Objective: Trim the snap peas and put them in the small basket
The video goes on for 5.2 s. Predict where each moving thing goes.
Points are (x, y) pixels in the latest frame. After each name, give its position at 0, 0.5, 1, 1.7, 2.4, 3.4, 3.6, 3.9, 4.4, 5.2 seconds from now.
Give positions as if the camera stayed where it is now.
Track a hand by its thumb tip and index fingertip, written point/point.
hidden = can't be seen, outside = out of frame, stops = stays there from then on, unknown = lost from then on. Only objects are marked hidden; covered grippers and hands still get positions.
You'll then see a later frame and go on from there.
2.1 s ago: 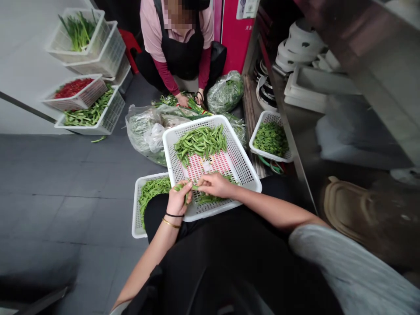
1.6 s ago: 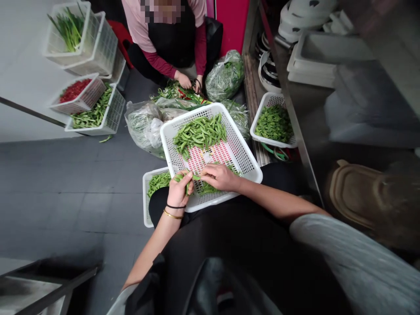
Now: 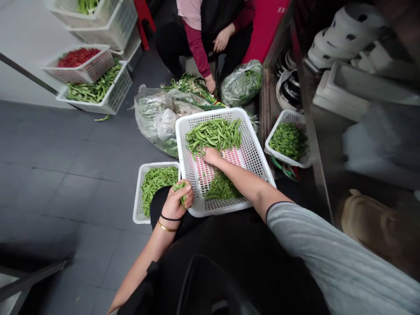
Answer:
handful of snap peas: (181, 192) (198, 194) (206, 208) (203, 202) (182, 185) (187, 191) (197, 197) (206, 204) (206, 209) (210, 216)
left hand: (192, 186)/(189, 188) (210, 189)/(204, 193) (219, 210)/(219, 202) (214, 208)/(212, 203) (188, 179)/(187, 177) (195, 187)/(194, 184) (208, 189)/(204, 186) (221, 198)/(215, 197) (218, 201)/(213, 203) (225, 224)/(221, 219)
right hand: (202, 157)/(205, 156) (214, 193)/(221, 198) (230, 191)/(230, 196) (215, 191)/(218, 200) (206, 185)/(211, 194) (211, 159)/(214, 161) (208, 174)/(216, 178) (212, 203)/(219, 198) (224, 218)/(228, 218) (221, 216)/(226, 215)

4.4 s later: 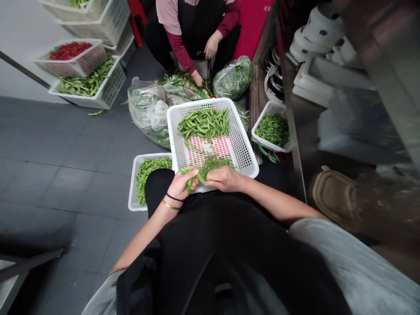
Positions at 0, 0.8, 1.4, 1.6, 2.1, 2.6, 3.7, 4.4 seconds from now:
handful of snap peas: (190, 179) (193, 185) (160, 171) (166, 172) (182, 176) (190, 168) (177, 165) (168, 159)
left hand: (200, 172)/(197, 176) (206, 190)/(203, 187) (156, 160)/(162, 159) (173, 165)/(175, 163) (196, 170)/(188, 171) (199, 163)/(197, 164) (191, 167)/(188, 162) (176, 152)/(173, 155)
right hand: (205, 186)/(210, 188) (203, 185)/(208, 186) (205, 155)/(211, 153) (195, 150)/(199, 148) (195, 150)/(198, 149) (200, 167)/(202, 166) (206, 170)/(211, 173) (222, 161)/(220, 157)

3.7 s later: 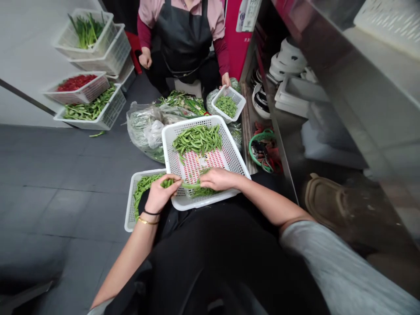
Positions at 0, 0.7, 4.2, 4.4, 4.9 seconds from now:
red and grey handled scissors: hidden hidden (264, 156) (258, 158) (239, 126)
handful of snap peas: (169, 183) (162, 178) (185, 184) stops
left hand: (183, 184)/(181, 179) (169, 170)/(167, 173) (193, 186)/(190, 187) stops
right hand: (199, 186)/(204, 187) (214, 175)/(213, 172) (256, 150)/(255, 152) (254, 152)/(250, 155) (232, 119)/(229, 123)

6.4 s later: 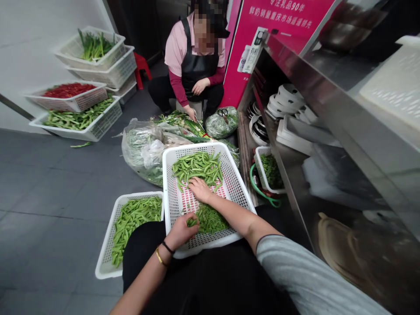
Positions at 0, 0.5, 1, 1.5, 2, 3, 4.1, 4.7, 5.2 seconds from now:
handful of snap peas: (192, 221) (191, 222) (189, 228) (194, 215) (185, 228) (179, 236) (167, 229) (177, 240) (185, 223)
left hand: (200, 228)/(198, 226) (203, 224)/(197, 223) (202, 222)/(194, 222) (201, 206)/(197, 206) (196, 216)/(192, 216) (191, 224)/(186, 220) (168, 220)/(171, 219) (187, 230)/(184, 226) (196, 217)/(190, 215)
right hand: (192, 190)/(188, 187) (221, 181)/(220, 179) (213, 180)/(212, 180) (199, 199)/(196, 196) (210, 212)/(202, 205) (201, 220)/(205, 224) (207, 192)/(210, 187) (209, 191)/(211, 186) (201, 220)/(204, 222)

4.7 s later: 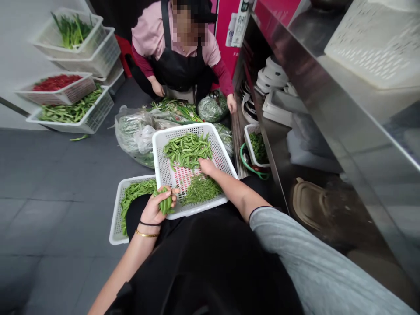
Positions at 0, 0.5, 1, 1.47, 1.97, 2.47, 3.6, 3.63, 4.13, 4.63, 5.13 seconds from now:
handful of snap peas: (165, 200) (173, 189) (172, 206) (180, 206) (107, 200) hidden hidden hidden hidden hidden hidden
handful of snap peas: hidden hidden hidden hidden hidden hidden (182, 188) (182, 189) (188, 194) (172, 185) (183, 189)
left hand: (172, 193)/(171, 190) (181, 183)/(178, 183) (181, 200)/(184, 198) (192, 211)/(190, 207) (119, 192)/(113, 195) unknown
right hand: (199, 167)/(200, 163) (187, 188)/(192, 190) (200, 170)/(200, 170) (189, 204)/(196, 208) (199, 169)/(200, 168) (192, 165)/(194, 164) (191, 191)/(193, 188) (189, 190)/(192, 190) (198, 195)/(205, 199) (209, 167)/(208, 165) (192, 188)/(193, 193)

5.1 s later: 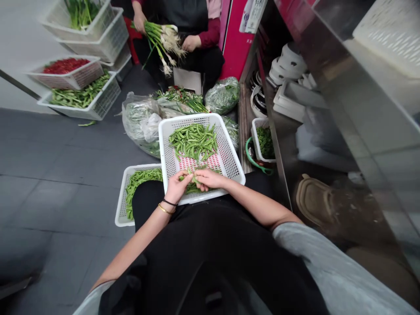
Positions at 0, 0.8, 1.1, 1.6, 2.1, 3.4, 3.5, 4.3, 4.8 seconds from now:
handful of snap peas: (186, 177) (190, 190) (193, 195) (156, 172) (174, 175) (187, 189) (191, 187) (180, 182) (187, 193)
left hand: (194, 174)/(191, 174) (193, 187)/(195, 189) (201, 197)/(195, 199) (156, 163)/(163, 164) (185, 170)/(186, 173) (198, 194)/(196, 192) (202, 192)/(199, 192) (191, 175)/(191, 174) (196, 184)/(194, 183)
right hand: (195, 177)/(196, 182) (214, 160)/(214, 159) (200, 191)/(205, 194) (210, 183)/(212, 177) (206, 165)/(209, 168) (198, 184)/(202, 191) (197, 182)/(201, 189) (205, 165)/(208, 168) (192, 202)/(196, 206)

